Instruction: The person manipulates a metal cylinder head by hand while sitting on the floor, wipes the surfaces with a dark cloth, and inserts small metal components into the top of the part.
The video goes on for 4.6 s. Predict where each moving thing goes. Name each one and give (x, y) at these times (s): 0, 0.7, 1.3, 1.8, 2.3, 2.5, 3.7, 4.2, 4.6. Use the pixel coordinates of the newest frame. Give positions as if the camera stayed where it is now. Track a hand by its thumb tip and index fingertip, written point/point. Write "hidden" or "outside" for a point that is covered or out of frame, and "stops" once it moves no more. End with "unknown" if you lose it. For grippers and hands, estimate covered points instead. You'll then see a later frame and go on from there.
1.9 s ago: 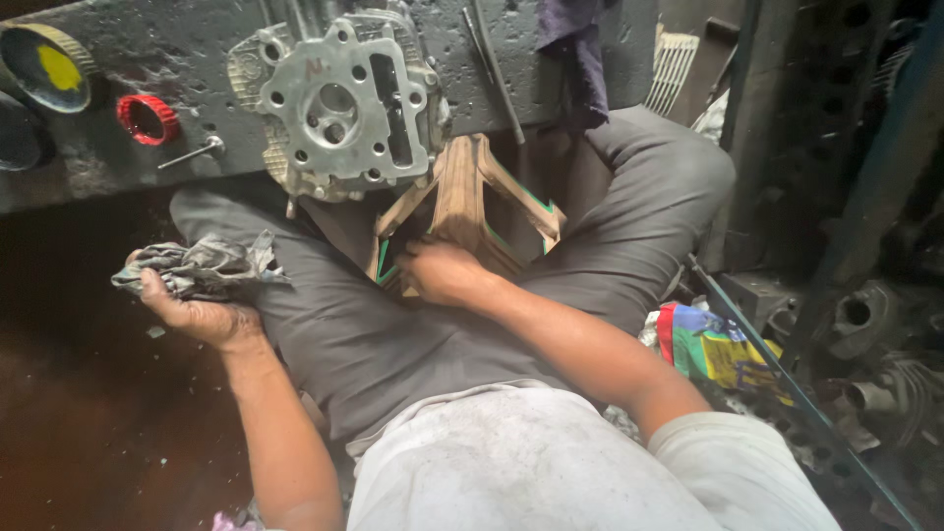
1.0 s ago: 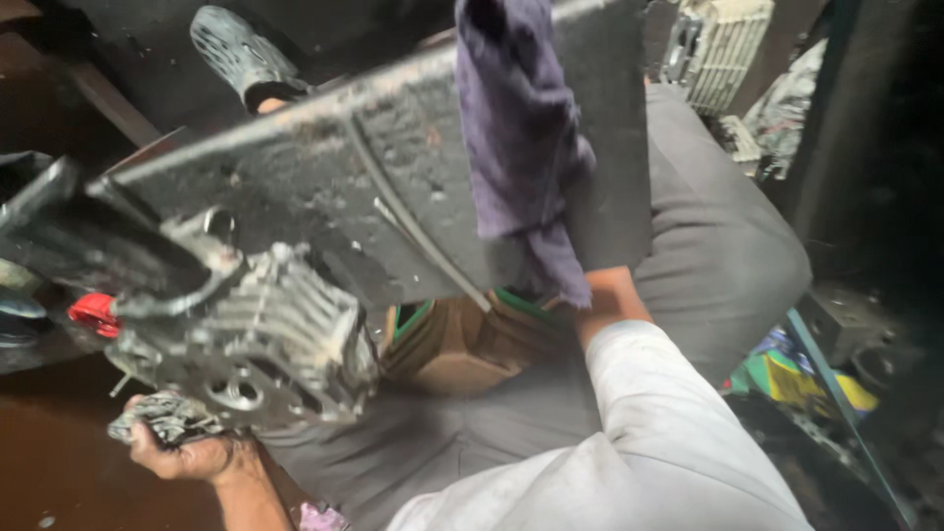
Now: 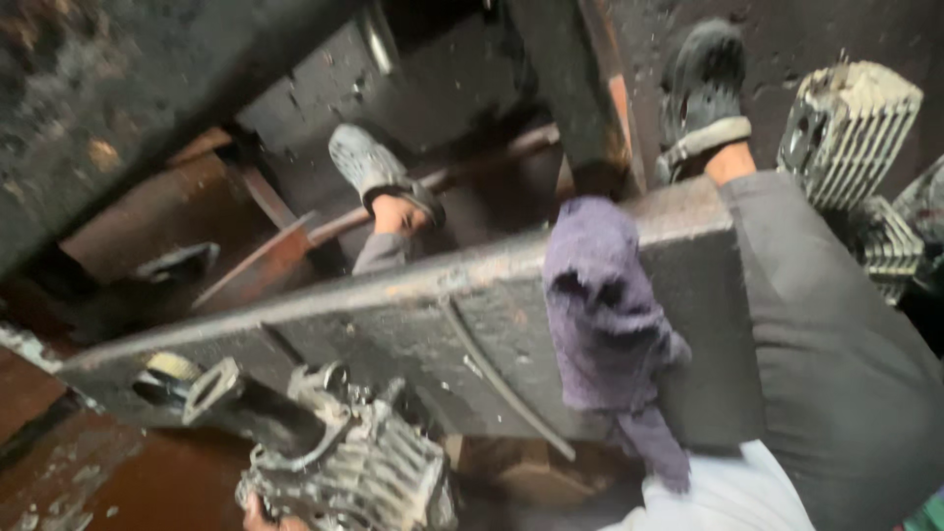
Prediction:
grey rag: hidden (283, 487) (289, 507) outside outside outside outside outside outside
left hand: (242, 495)/(249, 464) (241, 487)/(250, 460) (257, 527)/(248, 506) outside outside outside outside outside outside
right hand: (702, 98)/(709, 88) (620, 154)/(625, 142) (568, 414)/(568, 397) outside outside outside outside outside outside

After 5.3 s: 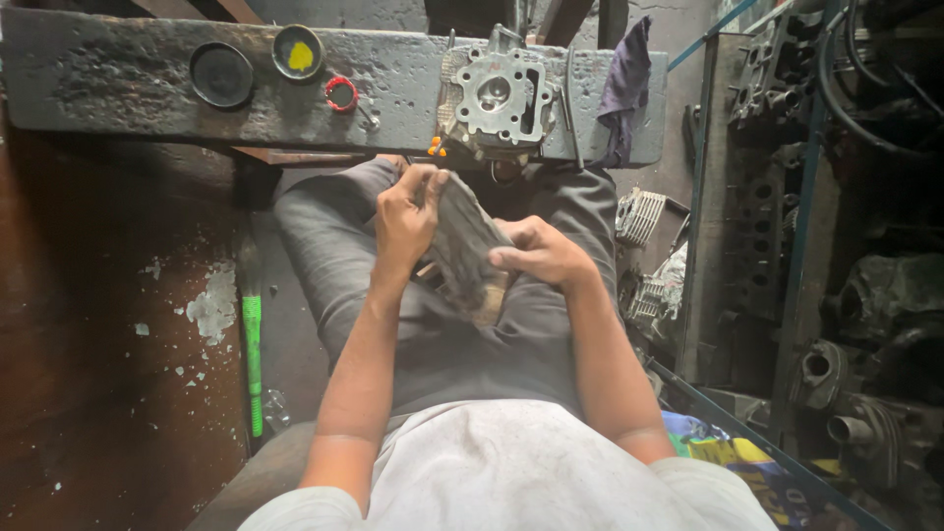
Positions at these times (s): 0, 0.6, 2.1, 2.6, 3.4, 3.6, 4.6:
grey rag: (468, 246) (534, 243) (527, 261) (627, 114) (612, 115) stops
metal engine valve: (369, 117) hidden (451, 212) hidden hidden hidden hidden
left hand: (442, 175)/(434, 176) (374, 107)/(350, 94) (428, 201)/(434, 191) (477, 221)/(470, 218) (514, 219)/(504, 212) stops
right hand: (494, 260)/(480, 256) (519, 222)/(508, 210) (515, 230)/(500, 221) (637, 109)/(633, 101) (280, 136)/(254, 112) (261, 116)/(240, 97) (256, 132)/(241, 106)

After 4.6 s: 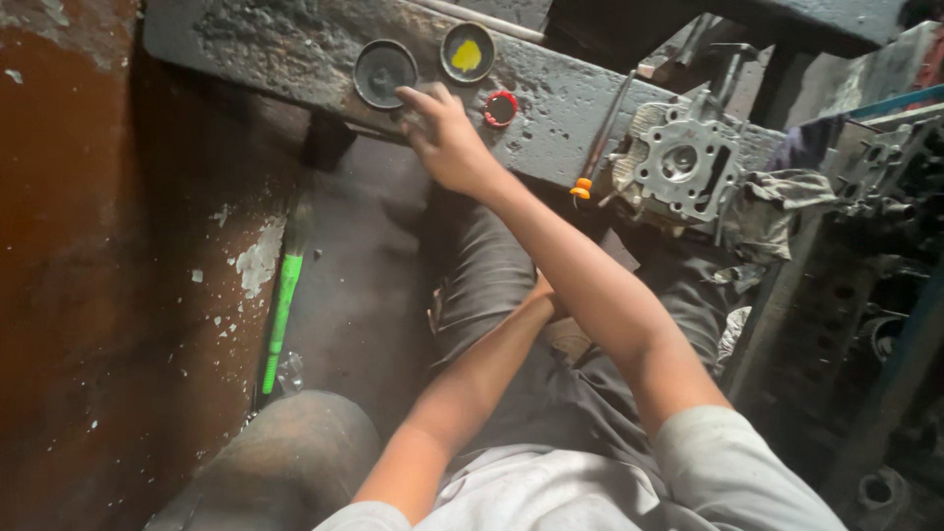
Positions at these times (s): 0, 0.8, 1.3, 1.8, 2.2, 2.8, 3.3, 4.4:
metal engine valve: hidden (742, 339) (746, 348) (738, 338) (734, 331) (681, 287) (690, 284) (669, 282)
left hand: (601, 269)/(598, 258) (743, 329)/(726, 303) (785, 359)/(787, 339) (782, 349)/(771, 329) (784, 345)/(786, 326) (679, 270)/(670, 250) (689, 275)/(678, 255) (681, 284)/(676, 266)
right hand: (411, 135)/(401, 102) (748, 365)/(768, 319) (732, 379)/(755, 360) (720, 371)/(753, 357) (718, 365)/(740, 342) (732, 219)/(755, 201) (717, 251)/(739, 225) (691, 305)/(713, 278)

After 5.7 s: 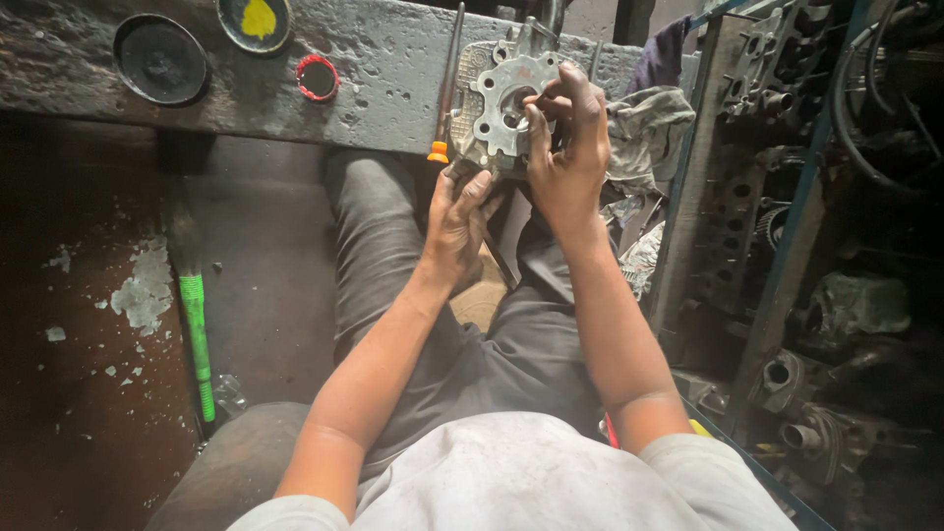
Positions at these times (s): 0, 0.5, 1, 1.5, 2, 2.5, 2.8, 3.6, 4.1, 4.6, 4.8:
left hand: (483, 179)/(475, 157) (482, 176)/(478, 156) (484, 204)/(482, 195) (492, 202)/(488, 195) (513, 210)/(519, 209) (484, 219)/(491, 236) (458, 199)/(463, 209) (519, 194)/(515, 117) (505, 186)/(507, 138) (506, 187)/(507, 144) (509, 191)/(509, 151)
right hand: (536, 107)/(567, 60) (543, 155)/(558, 72) (622, 134)/(652, 94) (619, 141)/(633, 141) (534, 200)/(538, 208) (487, 298)/(496, 302) (475, 293)/(481, 283) (472, 205)/(478, 185) (485, 176)/(481, 172) (477, 176)/(486, 165) (478, 179)/(478, 168)

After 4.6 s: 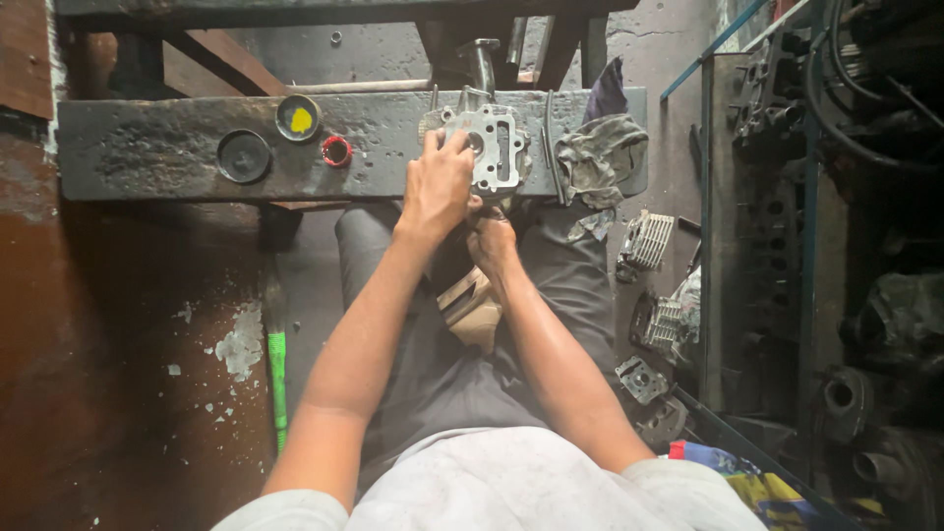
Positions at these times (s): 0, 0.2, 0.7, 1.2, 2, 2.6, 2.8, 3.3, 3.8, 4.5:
left hand: (471, 199)/(464, 164) (474, 202)/(466, 169) (475, 203)/(468, 167) (482, 220)/(451, 179) (512, 448)/(507, 420) (407, 204)/(406, 199) (389, 210)/(406, 202) (392, 203)/(399, 192) (451, 192)/(453, 189) (470, 208)/(469, 198)
right hand: (471, 206)/(476, 196) (470, 208)/(468, 198) (470, 206)/(469, 199) (475, 216)/(474, 217) (461, 222)/(475, 221) (463, 222)/(473, 214) (461, 224)/(471, 206) (455, 223)/(475, 219) (474, 224)/(470, 213) (483, 254)/(489, 258)

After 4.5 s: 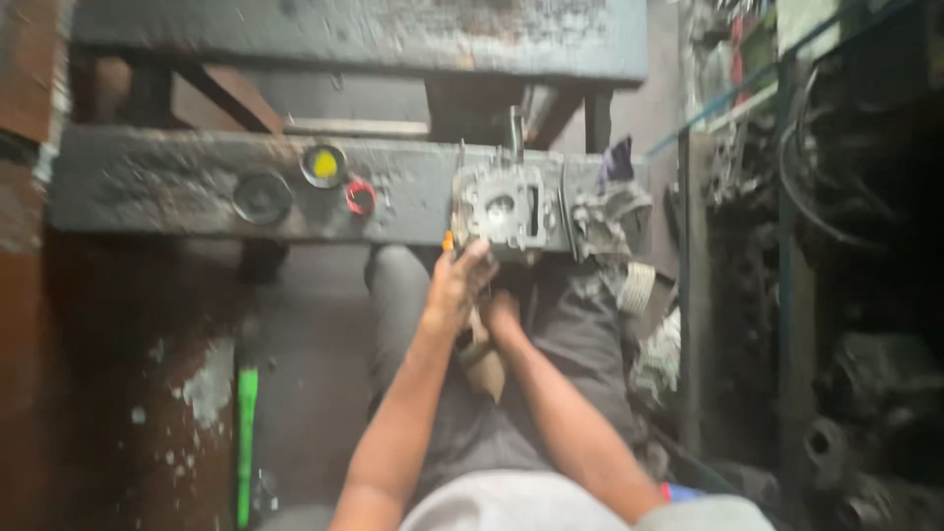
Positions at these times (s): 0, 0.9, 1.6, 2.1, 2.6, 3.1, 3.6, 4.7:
round tin with yellow paste: (323, 164) (323, 164) (323, 164) (323, 164) (323, 164) (323, 164) (323, 164) (339, 125)
left hand: (482, 238)/(478, 227) (473, 212)/(464, 195) (490, 253)/(482, 231) (480, 272)/(477, 262) (472, 272)/(473, 262) (479, 298)/(477, 287) (457, 280)/(459, 276) (476, 265)/(477, 260)
right hand: (478, 277)/(483, 281) (494, 168)/(502, 155) (522, 214)/(518, 196) (504, 283)/(495, 284) (480, 291)/(478, 274) (484, 277)/(479, 268) (407, 263)/(405, 247) (365, 179)/(353, 154)

